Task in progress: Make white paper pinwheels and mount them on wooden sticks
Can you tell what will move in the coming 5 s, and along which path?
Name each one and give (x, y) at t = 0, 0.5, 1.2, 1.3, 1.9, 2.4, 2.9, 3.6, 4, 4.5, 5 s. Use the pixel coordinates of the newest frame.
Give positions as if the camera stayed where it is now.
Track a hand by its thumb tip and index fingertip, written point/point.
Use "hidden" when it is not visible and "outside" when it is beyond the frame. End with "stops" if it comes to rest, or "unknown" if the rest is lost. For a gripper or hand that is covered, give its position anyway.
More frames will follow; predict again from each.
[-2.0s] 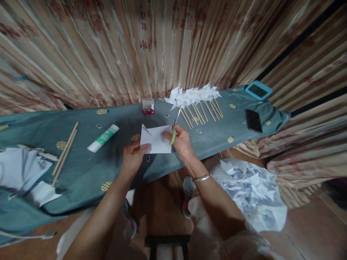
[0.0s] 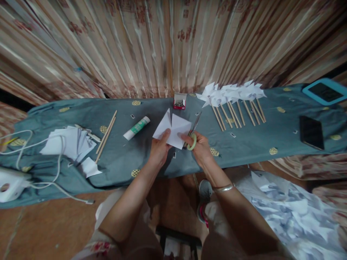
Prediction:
white paper square: (173, 129) (164, 122) (166, 123) (166, 123) (166, 123) (166, 124) (166, 124) (167, 124) (168, 125) stops
green-handled scissors: (194, 133) (186, 148) (183, 157) stops
left hand: (172, 129)/(170, 127) (162, 123)/(162, 122) (163, 124)/(164, 123) (163, 124)/(164, 123) (163, 125)/(164, 124) (163, 126)/(164, 125) (163, 126)/(164, 124) (163, 127)/(165, 126) (165, 127)/(166, 127) stops
right hand: (180, 136)/(183, 134) (183, 148)/(178, 152) (178, 166)/(177, 164) stops

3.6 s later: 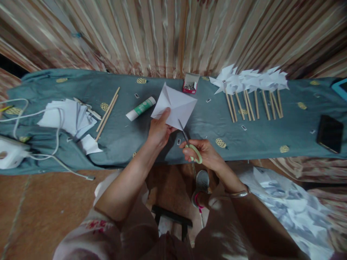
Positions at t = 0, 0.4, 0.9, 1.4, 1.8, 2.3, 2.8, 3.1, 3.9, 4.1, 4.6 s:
white paper square: (174, 106) (175, 107) (175, 108) (175, 109) (176, 110) (176, 110) stops
left hand: (170, 109)/(172, 109) (172, 109)/(172, 109) (172, 110)/(173, 110) (174, 109)/(173, 110) (175, 109)/(173, 112) (176, 109)/(174, 115) (176, 109)/(174, 116) (176, 111)/(175, 115) (177, 111)/(176, 117) (177, 111)/(177, 118) (177, 110)/(174, 120)

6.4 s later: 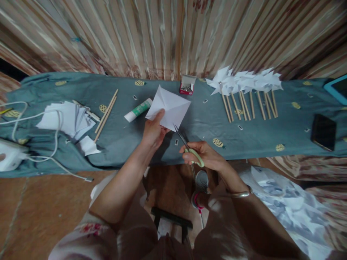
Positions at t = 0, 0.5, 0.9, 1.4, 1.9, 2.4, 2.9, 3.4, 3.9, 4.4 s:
white paper square: (168, 108) (181, 125) (189, 131) (187, 122) (170, 111) (167, 109) (170, 110) (170, 109) (171, 109) (173, 111)
green-handled scissors: (188, 147) (220, 127) (212, 126) (210, 123) (198, 132) (189, 146) (188, 144) stops
left hand: (166, 109)/(165, 108) (181, 123)/(178, 122) (183, 120)/(188, 127) (195, 132)/(191, 128) (177, 119)/(172, 113) (175, 117)/(169, 110) (176, 117)/(171, 111) (177, 118)/(171, 113) (177, 118)/(171, 116) (178, 121)/(173, 121)
right hand: (180, 157)/(182, 157) (206, 130)/(208, 127) (196, 133)/(202, 126) (196, 124)/(201, 122) (189, 132)/(186, 134) (181, 152)/(183, 154) stops

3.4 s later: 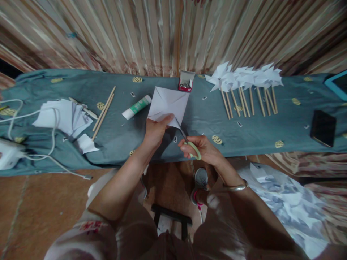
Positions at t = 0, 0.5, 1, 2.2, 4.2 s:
white paper square: (169, 106) (169, 105) (171, 108) (174, 108) (177, 111)
left hand: (175, 114)/(169, 110) (175, 115)/(169, 113) (176, 118)/(172, 118) (178, 120)/(174, 120) (180, 122)/(174, 125)

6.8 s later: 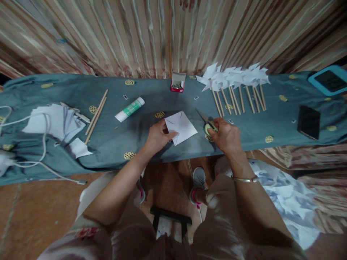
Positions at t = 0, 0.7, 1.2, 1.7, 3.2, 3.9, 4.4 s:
white paper square: (181, 127) (177, 129) (177, 129) (177, 129) (176, 125) (172, 127) (172, 127)
green and white glue tube: (131, 109) (131, 108) (133, 107) (178, 118) (194, 113) (184, 116) (182, 116)
white glue cap: (119, 118) (119, 116) (120, 117) (164, 131) (152, 123) stops
left hand: (178, 134)/(174, 126) (130, 115)/(126, 106) (131, 115)/(128, 112) (174, 127)/(174, 128) (181, 146)/(182, 135) (183, 149)/(183, 135) (183, 150)/(182, 136)
right hand: (210, 129)/(213, 122) (208, 127)/(209, 123) (202, 121)/(200, 115) (178, 125)/(176, 122) (185, 116)/(188, 119) (176, 124)/(181, 122) (175, 124)/(180, 122)

